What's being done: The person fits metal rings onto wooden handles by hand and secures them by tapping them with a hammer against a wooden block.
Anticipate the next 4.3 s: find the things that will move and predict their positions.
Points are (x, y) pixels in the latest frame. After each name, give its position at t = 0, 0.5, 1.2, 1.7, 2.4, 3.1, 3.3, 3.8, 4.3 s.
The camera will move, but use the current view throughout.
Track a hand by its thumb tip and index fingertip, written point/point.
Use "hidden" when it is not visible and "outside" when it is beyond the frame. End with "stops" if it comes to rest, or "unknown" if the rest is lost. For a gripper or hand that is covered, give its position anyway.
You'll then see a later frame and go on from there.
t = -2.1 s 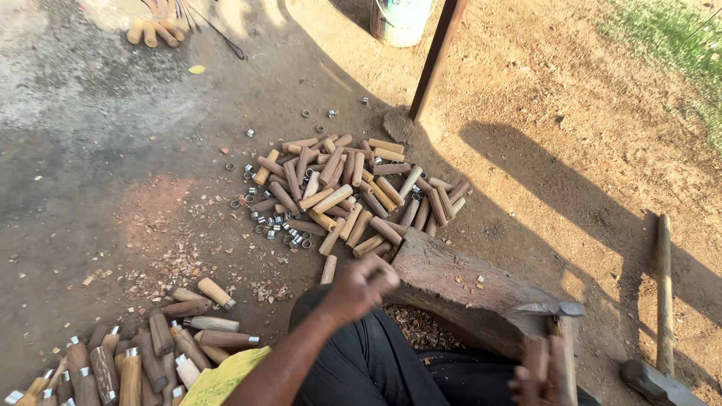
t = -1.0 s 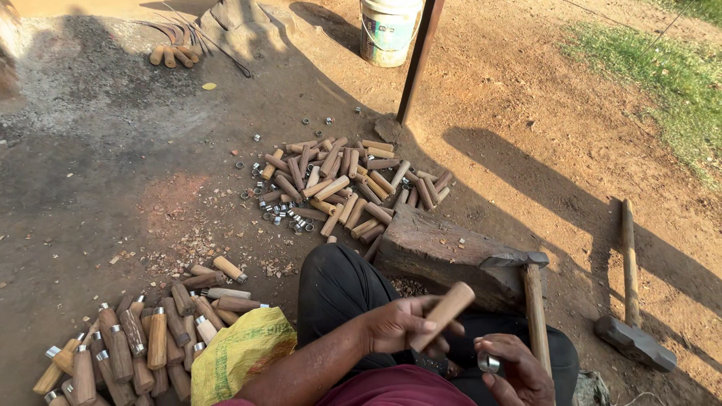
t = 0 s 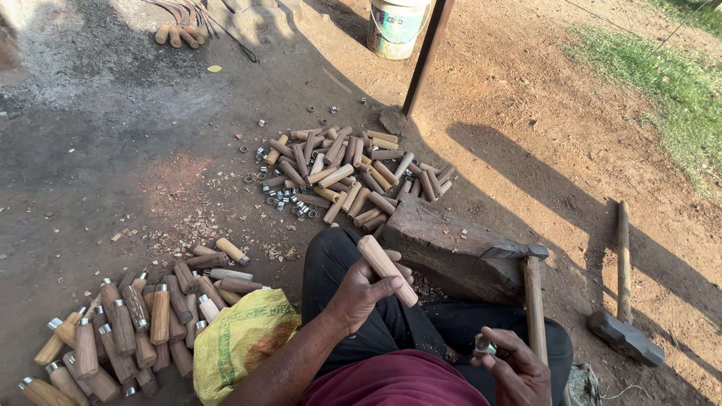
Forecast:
light wooden handle: (387, 271) (405, 285) (416, 269) (422, 279) (415, 266) (418, 273) (418, 273) (417, 274) (426, 257)
metal ring: (484, 346) (455, 344) (473, 315) (461, 317) (465, 312) (446, 317) (446, 317) (443, 315) (447, 296)
left hand: (399, 277)/(400, 257) (415, 300)/(419, 279) (421, 281)/(432, 262) (431, 296)/(436, 272) (409, 258)/(421, 254) (431, 277)/(422, 260) (433, 280)/(422, 261) (435, 281)/(421, 261) (444, 262)/(428, 250)
right hand: (487, 354)/(488, 329) (459, 352)/(458, 326) (481, 334)/(483, 308) (463, 326)/(461, 301) (471, 330)/(474, 306) (457, 322)/(450, 306) (455, 321)/(450, 305) (451, 320)/(447, 304) (449, 304)/(449, 285)

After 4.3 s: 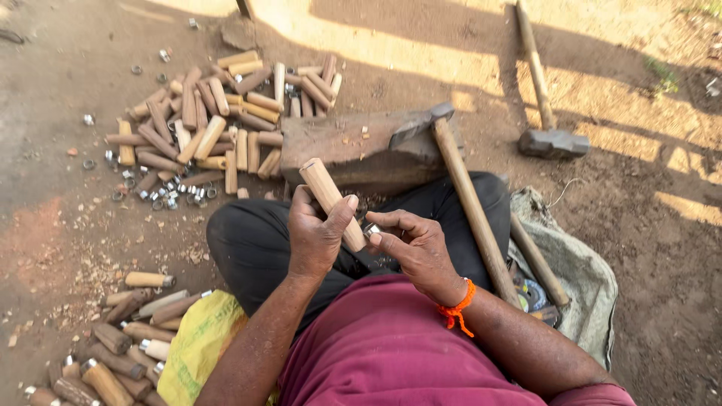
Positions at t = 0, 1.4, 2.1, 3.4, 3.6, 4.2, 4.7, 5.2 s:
light wooden handle: (333, 203) (342, 133) (342, 160) (346, 164) stops
metal ring: (371, 231) (386, 171) (381, 185) (375, 196) (376, 195) (375, 198) stops
left hand: (351, 200)/(333, 193) (366, 137)/(340, 130) (355, 154)/(344, 152) (353, 155)/(351, 153) stops
right hand: (376, 239)/(369, 219) (388, 174)/(386, 157) (379, 195)/(378, 174) (373, 208)/(371, 182) (373, 208)/(372, 182) (372, 212)/(373, 182) stops

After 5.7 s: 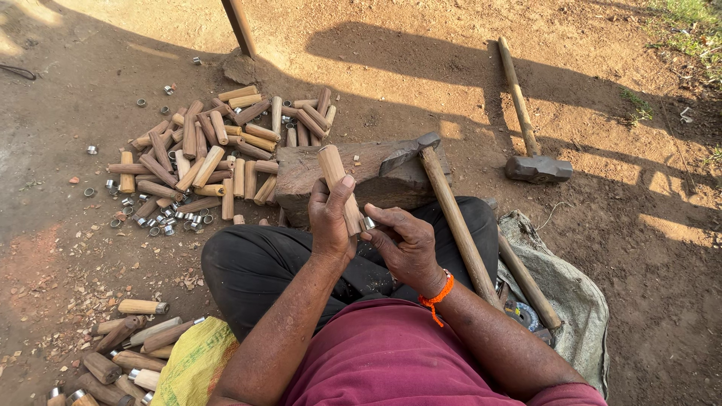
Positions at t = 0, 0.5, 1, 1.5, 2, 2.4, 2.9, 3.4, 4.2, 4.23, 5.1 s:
left hand: (345, 183)/(344, 176) (345, 184)/(343, 177) (349, 184)/(346, 178) (349, 185)/(346, 180) (350, 186)/(347, 181) (349, 185)/(347, 179) (350, 185)/(348, 180) (359, 177)/(357, 170) stops
right hand: (364, 238)/(367, 208) (363, 238)/(366, 209) (369, 233)/(368, 209) (367, 237)/(369, 209) (367, 238)/(368, 210) (366, 238)/(369, 210) (367, 240)/(370, 210) (387, 222)/(378, 205) (386, 218)/(376, 205) (386, 217)/(376, 204) (385, 211)/(377, 200)

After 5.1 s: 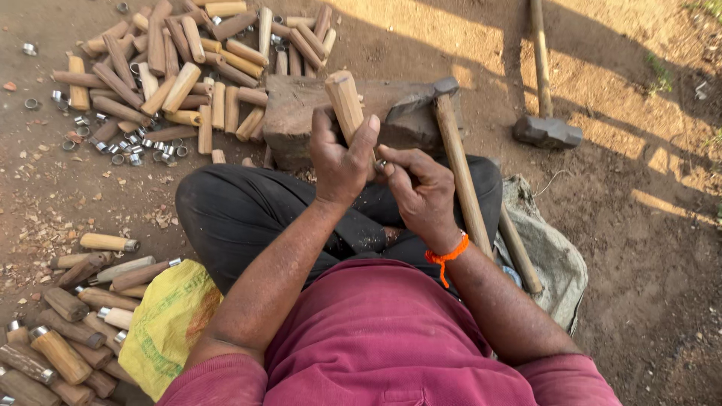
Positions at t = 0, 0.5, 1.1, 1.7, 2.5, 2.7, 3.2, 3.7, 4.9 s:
light wooden handle: (352, 122) (347, 111) (344, 127) (339, 133) (295, 75) (291, 90) (297, 113) (307, 120) (309, 118)
metal ring: (381, 166) (463, 112) (456, 105) stops
adze-like hammer with wooden shaft: (457, 158) (457, 158) (457, 158) (457, 158) (476, 155) (479, 137) (385, 129) (365, 91) (340, 114)
left hand: (371, 123)/(353, 114) (360, 109)/(355, 96) (351, 120)/(346, 117) (348, 125)/(340, 117) (277, 44)/(300, 54) (275, 64)/(288, 61) (279, 75)/(273, 82) (293, 89)/(287, 92) (300, 86)/(295, 89)
right hand: (391, 164)/(383, 150) (461, 117)/(466, 113) (456, 111)/(460, 100) (459, 104)/(477, 84) (460, 169)/(483, 122) (470, 160)/(488, 102) (389, 161)/(376, 110) (370, 133)/(363, 62) (355, 148)/(333, 87)

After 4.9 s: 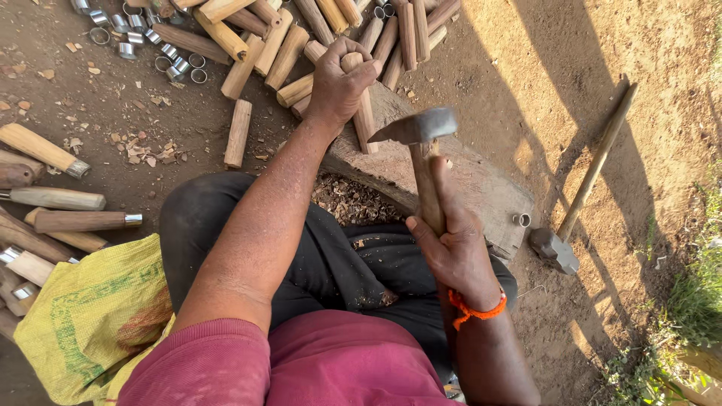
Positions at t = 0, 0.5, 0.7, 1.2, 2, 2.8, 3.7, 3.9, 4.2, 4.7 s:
adze-like hammer with wooden shaft: (428, 183) (485, 218) (419, 181) (408, 177) (417, 175) (458, 199) (464, 201) (415, 181) (462, 207) (484, 211)
left hand: (378, 64)/(368, 58) (368, 35)/(359, 36) (369, 37)/(362, 36) (361, 22)/(359, 38) (369, 16)/(367, 41) (374, 27)/(363, 36) (374, 29)/(362, 36) (370, 17)/(355, 36) (354, 7)/(353, 36) (361, 14)/(362, 35)
right hand: (415, 223)/(449, 159) (438, 236)/(505, 168) (405, 223)/(431, 155) (402, 223)/(423, 158) (407, 222)/(439, 154) (422, 232)/(466, 166) (427, 231)/(473, 166) (397, 223)/(420, 159) (431, 241)/(481, 178) (443, 242)/(511, 178)

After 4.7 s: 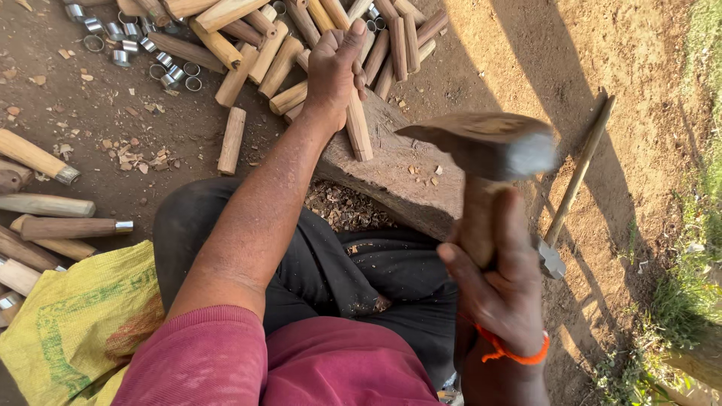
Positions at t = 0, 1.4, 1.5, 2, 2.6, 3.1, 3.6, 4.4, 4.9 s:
light wooden handle: (357, 113) (343, 114) (338, 105) (343, 102) (351, 115) (353, 117) (354, 121) (360, 115) (361, 120)
adze-like hammer with wooden shaft: (478, 220) (416, 189) (408, 184) (407, 185) (449, 204) (479, 216) (425, 199) (420, 190) (416, 193)
left hand: (356, 28)/(356, 47) (349, 34)/(344, 41) (348, 32)/(342, 39) (346, 23)/(342, 48) (357, 27)/(349, 49) (361, 34)/(352, 53) (356, 24)/(348, 50) (365, 35)/(360, 43) (365, 38)/(357, 43)
right hand: (440, 250)/(505, 189) (399, 230)/(418, 167) (402, 229)/(425, 168) (399, 235)/(417, 167) (422, 242)/(465, 178) (438, 247)/(499, 176) (408, 241)/(438, 171) (412, 231)/(458, 156) (416, 231)/(455, 161)

